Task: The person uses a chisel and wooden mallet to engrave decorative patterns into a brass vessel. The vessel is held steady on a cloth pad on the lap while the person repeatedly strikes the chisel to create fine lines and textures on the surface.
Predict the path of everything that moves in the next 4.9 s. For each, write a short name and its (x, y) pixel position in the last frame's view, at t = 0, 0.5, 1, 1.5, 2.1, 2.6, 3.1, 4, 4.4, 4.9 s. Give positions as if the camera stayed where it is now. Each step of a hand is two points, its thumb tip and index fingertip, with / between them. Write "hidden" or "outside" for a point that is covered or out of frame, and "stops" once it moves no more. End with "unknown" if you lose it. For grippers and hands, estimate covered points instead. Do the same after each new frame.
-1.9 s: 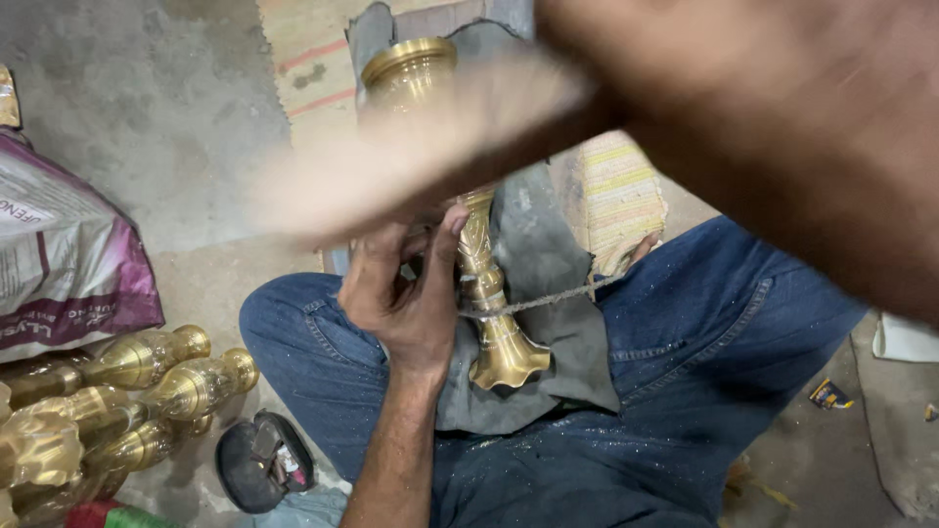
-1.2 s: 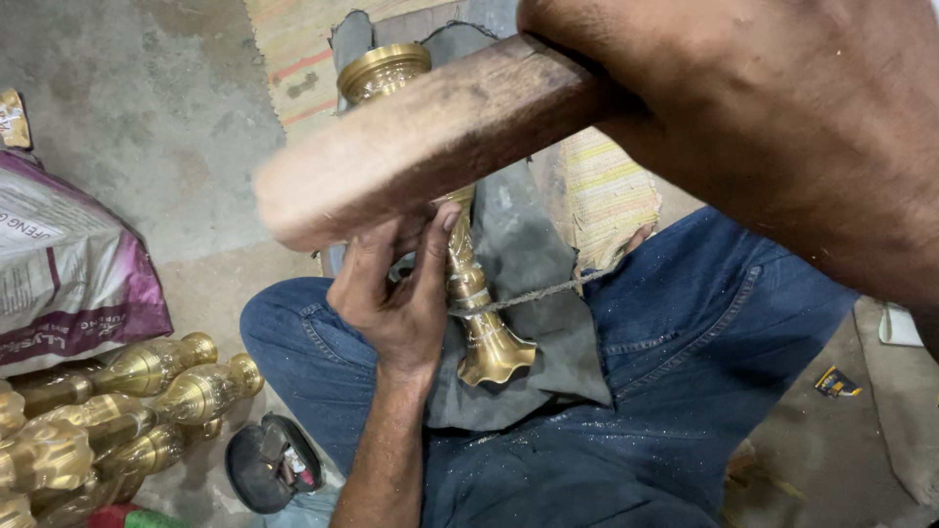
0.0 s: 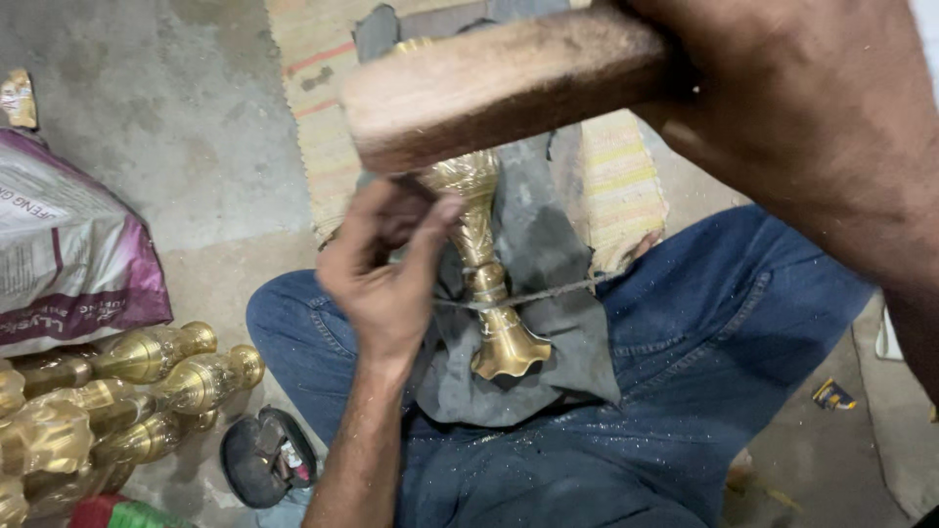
wooden mallet stick: (572, 66) (560, 65) (559, 72) (555, 69) (558, 90) (557, 81) (567, 35) (590, 40) (579, 88) (585, 73)
dark metal chisel: (415, 198) (455, 175) (462, 182) (457, 173) (461, 181) (460, 178) (460, 175) (458, 176) (456, 196) (472, 168)
left hand: (446, 201)/(417, 179) (475, 205)/(451, 167) (474, 203)/(452, 169) (474, 203)/(444, 166) (477, 206)/(458, 178) (472, 205)/(448, 163) (466, 206)/(446, 160) (459, 210)/(446, 164) (473, 206)/(456, 172) (483, 190)/(461, 161)
right hand: (622, 86)/(620, 17) (607, 82)/(603, 17) (610, 46)/(622, 30) (601, 65)/(601, 26) (601, 81)/(604, 30) (623, 69)/(619, 27) (613, 81)/(616, 35) (610, 92)/(609, 34) (621, 70)/(622, 16) (620, 66)/(642, 43)

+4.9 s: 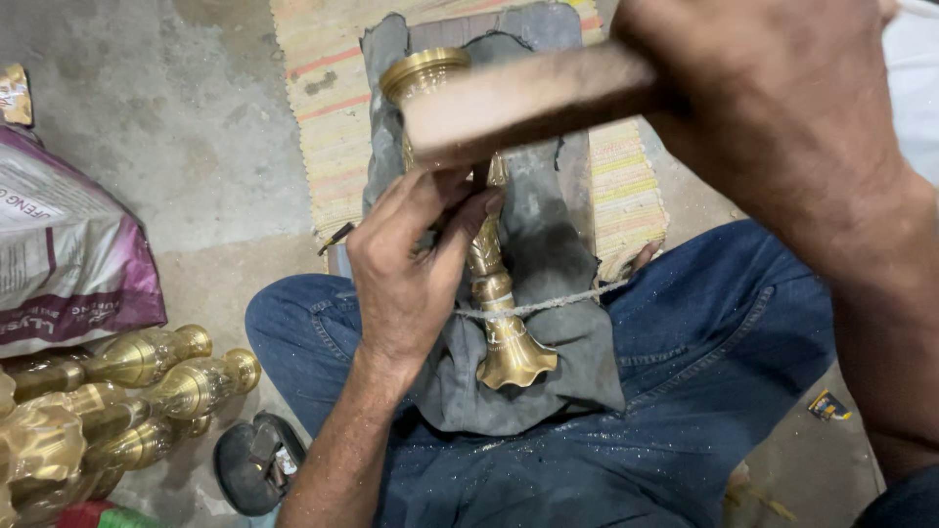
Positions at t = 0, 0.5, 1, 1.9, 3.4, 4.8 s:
wooden mallet stick: (594, 85) (604, 76) (617, 61) (584, 110) (651, 128) (722, 120)
dark metal chisel: (480, 176) (473, 169) (464, 190) (470, 194) (500, 179) (506, 181)
left hand: (490, 198)/(470, 169) (480, 206)/(468, 160) (471, 219)/(466, 176) (478, 215)/(463, 189) (504, 206)/(500, 161) (502, 213)/(505, 160)
right hand: (629, 80)/(652, 58) (641, 88)/(654, 48) (651, 95)/(656, 45) (625, 100)/(633, 60) (679, 149)/(692, 111) (638, 146)/(686, 83)

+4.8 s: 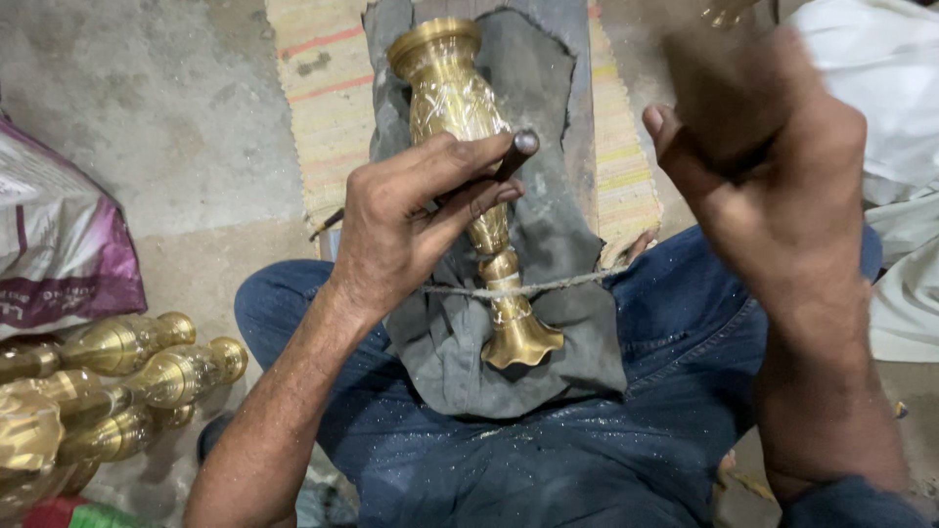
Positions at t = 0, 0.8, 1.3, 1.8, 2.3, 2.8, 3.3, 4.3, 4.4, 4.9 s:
wooden mallet stick: (729, 103) (667, 137) (674, 136) (670, 128) (704, 139) (661, 75) (474, 71) (643, 146) (650, 157) (724, 144)
dark metal chisel: (511, 163) (497, 170) (522, 162) (472, 172) (507, 202) (503, 175) (364, 218) (539, 173) (544, 173) (555, 183)
left hand: (505, 196)/(510, 142) (501, 190)/(506, 142) (523, 191)/(525, 141) (479, 198)/(476, 149) (487, 236)/(498, 193) (503, 207)/(498, 162) (382, 217)/(365, 192) (531, 218)/(531, 168) (533, 217)/(538, 170) (543, 222)/(552, 172)
right hand: (645, 129)/(694, 65) (708, 154)/(734, 127) (699, 161)/(724, 143) (661, 141)/(697, 108) (663, 105)/(679, 92) (654, 126)/(668, 69) (459, 157)/(476, 18) (632, 179)/(659, 123) (634, 180)/(664, 132) (645, 164)/(665, 167)

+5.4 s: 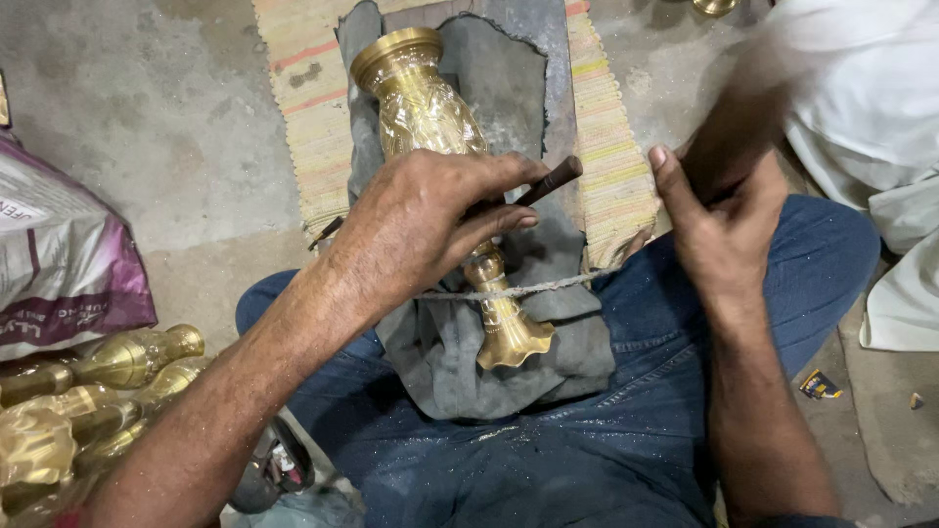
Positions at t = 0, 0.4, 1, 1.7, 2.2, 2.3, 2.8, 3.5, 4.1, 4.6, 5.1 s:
wooden mallet stick: (729, 132) (709, 153) (734, 132) (715, 125) (717, 124) (738, 118) (726, 119) (654, 140) (637, 131) (666, 105) (630, 127)
dark metal chisel: (540, 188) (536, 192) (536, 181) (527, 180) (526, 177) (526, 178) (521, 178) (511, 181) (507, 177) (504, 170) (493, 175)
left hand: (526, 228)/(535, 176) (526, 228)/(537, 178) (525, 224)/(532, 174) (518, 223)/(523, 174) (517, 223)/(523, 170) (517, 223)/(523, 170) (511, 226)/(511, 179) (511, 220)/(508, 173) (501, 222)/(492, 184) (503, 215)/(497, 166) (494, 221)/(483, 175)
right hand: (658, 171)/(682, 161) (659, 175)/(687, 157) (662, 172)/(688, 148) (647, 175)/(685, 142) (671, 149)/(722, 112) (671, 146)/(721, 121) (684, 177)/(675, 128) (677, 143)/(688, 116) (652, 148)/(675, 112) (640, 139)/(678, 81) (661, 147)/(682, 97)

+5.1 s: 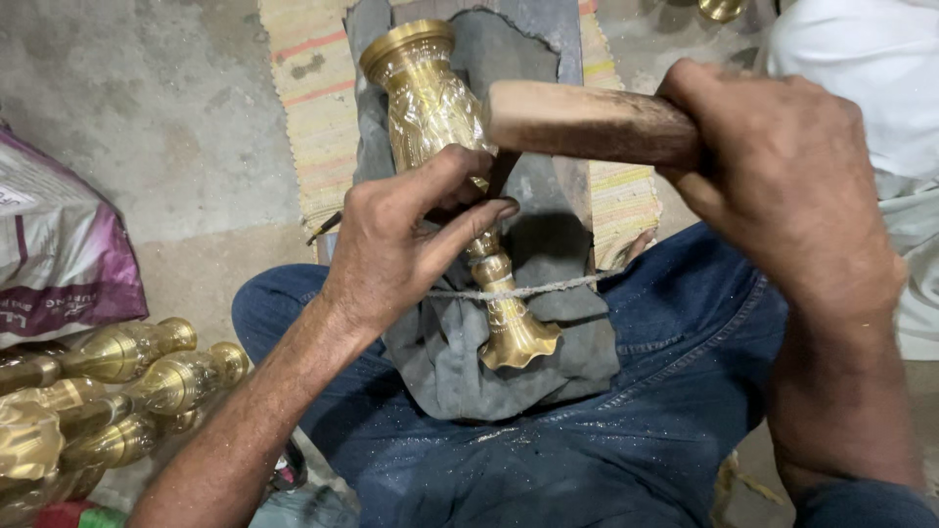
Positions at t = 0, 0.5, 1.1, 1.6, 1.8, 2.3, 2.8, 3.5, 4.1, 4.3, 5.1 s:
wooden mallet stick: (638, 129) (629, 122) (690, 63) (678, 57) (644, 69) (613, 89) (594, 99) (587, 88) (600, 28) (615, 23) (559, 76)
dark metal chisel: (500, 173) (490, 184) (490, 171) (484, 170) (478, 170) (477, 173) (474, 180) (465, 182) (458, 170) (457, 171) (453, 182)
left hand: (500, 220)/(490, 173) (500, 210)/(483, 177) (493, 212)/(485, 162) (493, 213)/(474, 171) (489, 212)/(470, 166) (488, 209)/(468, 167) (479, 212)/(462, 184) (476, 208)/(460, 173) (479, 202)/(456, 179) (479, 204)/(452, 180) (472, 204)/(447, 181)
right hand: (668, 150)/(692, 101) (666, 125)/(671, 86) (662, 106)/(697, 49) (653, 128)/(678, 82) (647, 107)/(671, 54) (642, 94)/(656, 57) (642, 95)/(666, 68) (634, 93)/(640, 42) (600, 78)/(617, 46) (604, 73)/(619, 29) (601, 70)/(593, 30)

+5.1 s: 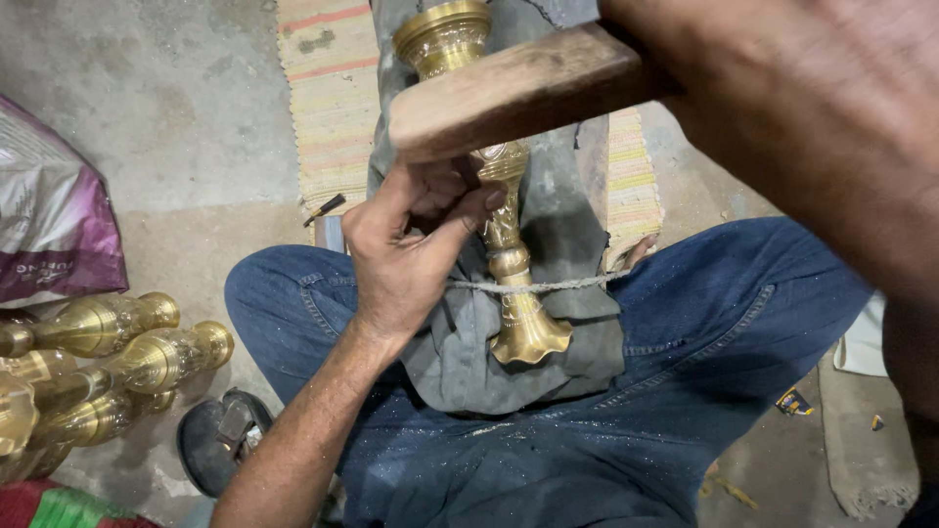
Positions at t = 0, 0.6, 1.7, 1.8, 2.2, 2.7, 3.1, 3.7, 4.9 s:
wooden mallet stick: (587, 73) hidden (490, 21) (474, 66) (521, 55) (565, 33) (610, 12) (570, 84) (552, 90)
dark metal chisel: (468, 173) (459, 176) (345, 220) (328, 225) (378, 214) (476, 174) (471, 172) stops
left hand: (486, 197)/(463, 171) (482, 198)/(461, 169) (383, 209)/(358, 195) (360, 222)/(334, 207) (420, 225)/(396, 193) (488, 197)/(471, 147) (480, 199)/(461, 150) (477, 208)/(458, 157) (483, 205)/(457, 160)

